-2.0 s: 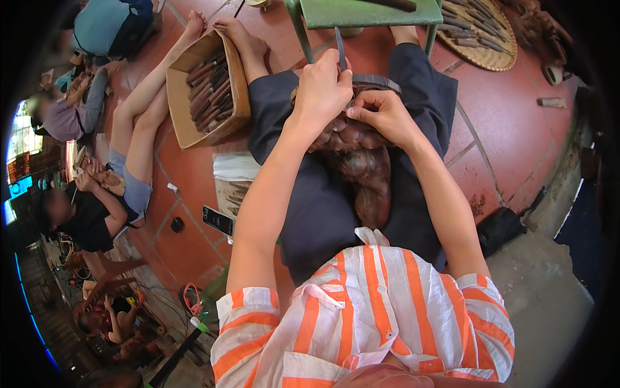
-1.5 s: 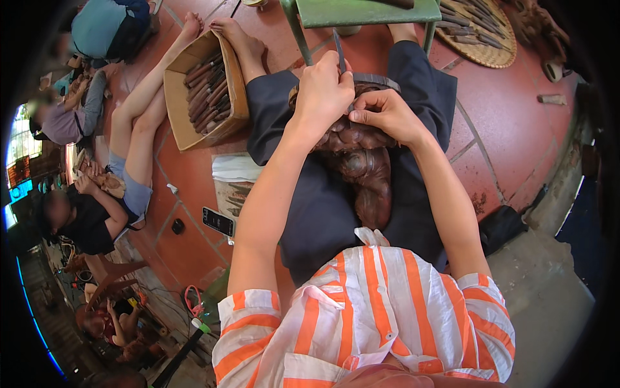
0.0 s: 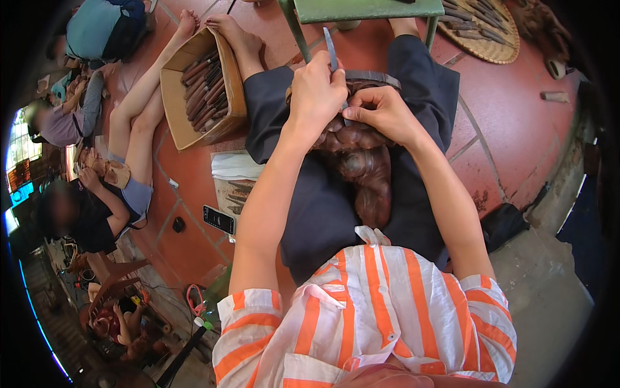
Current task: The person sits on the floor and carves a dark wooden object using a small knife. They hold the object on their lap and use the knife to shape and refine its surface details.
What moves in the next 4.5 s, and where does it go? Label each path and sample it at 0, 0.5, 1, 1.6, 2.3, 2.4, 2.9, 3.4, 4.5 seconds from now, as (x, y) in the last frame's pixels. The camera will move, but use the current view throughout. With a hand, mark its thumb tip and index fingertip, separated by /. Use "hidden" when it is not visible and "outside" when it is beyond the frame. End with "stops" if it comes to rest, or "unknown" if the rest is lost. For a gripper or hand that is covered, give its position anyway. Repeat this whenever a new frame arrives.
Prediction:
flat metal carving knife: (336, 70) (332, 70) (335, 69) (321, 67) (322, 70) (320, 69) (315, 74) (314, 83) (305, 88)
left hand: (338, 71)/(335, 71) (336, 75)/(334, 75) (338, 72)/(334, 71) (326, 72)/(323, 71) (326, 70)/(324, 69) (325, 69)/(322, 67) (326, 78)/(322, 77) (324, 85)/(322, 85) (315, 90)/(311, 87)
right hand: (344, 114)/(353, 120) (344, 113)/(353, 118) (344, 113)/(353, 119) (339, 112)/(348, 117) (338, 115)/(348, 118) (338, 112)/(347, 116) (341, 118)/(345, 118) (340, 124)/(343, 119) (336, 123)/(334, 114)

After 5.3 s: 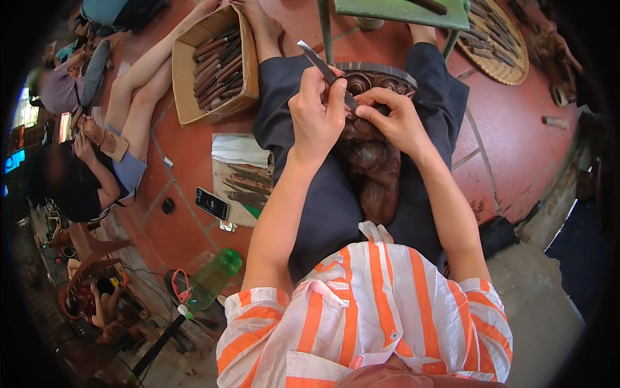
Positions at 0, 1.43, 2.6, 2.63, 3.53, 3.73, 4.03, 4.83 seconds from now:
flat metal carving knife: (329, 76) (328, 85) (338, 88) (336, 91) (329, 88) (330, 85) (329, 85) (320, 92)
left hand: (343, 80)/(336, 78) (339, 88)/(331, 86) (355, 94)/(347, 88) (356, 97)/(349, 90) (326, 77)/(321, 72) (326, 79)/(322, 76) (321, 77)/(317, 74) (313, 85)/(308, 85)
right hand: (358, 111)/(358, 104) (357, 115)/(359, 107) (372, 116)/(373, 109) (376, 118)/(376, 110) (360, 117)/(362, 109) stops

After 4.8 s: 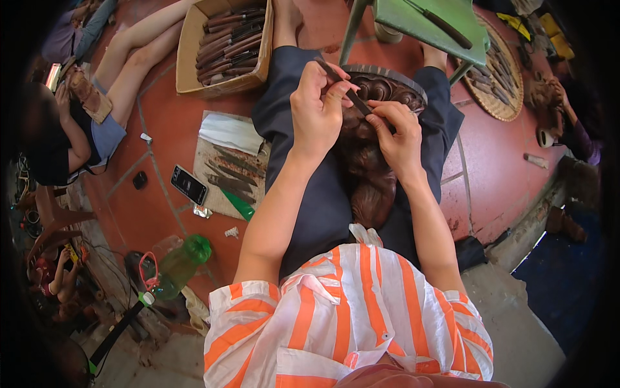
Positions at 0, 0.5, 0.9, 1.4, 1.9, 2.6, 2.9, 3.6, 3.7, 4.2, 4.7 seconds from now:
flat metal carving knife: (345, 88) (340, 96) (361, 101) (476, 173) (408, 118) (359, 86) (351, 86) (380, 87) (396, 104) (458, 187) (432, 162)
left hand: (346, 80)/(340, 78) (341, 85)/(333, 83) (361, 94)/(351, 79) (306, 102)/(298, 89) (399, 122)/(402, 88) (362, 76)/(355, 64) (356, 77)/(347, 67) (385, 73)/(375, 51) (375, 67)/(361, 41) (372, 75)/(356, 67) (389, 89)/(356, 72)
right hand: (370, 120)/(373, 115) (368, 122)/(372, 117) (382, 122)/(383, 118) (442, 183)/(445, 184) (396, 146)/(401, 133) (371, 122)/(374, 113) (370, 121)/(372, 111) (391, 115)/(393, 114) (422, 125)/(424, 128) (428, 167)/(427, 165) (397, 134)/(398, 141)

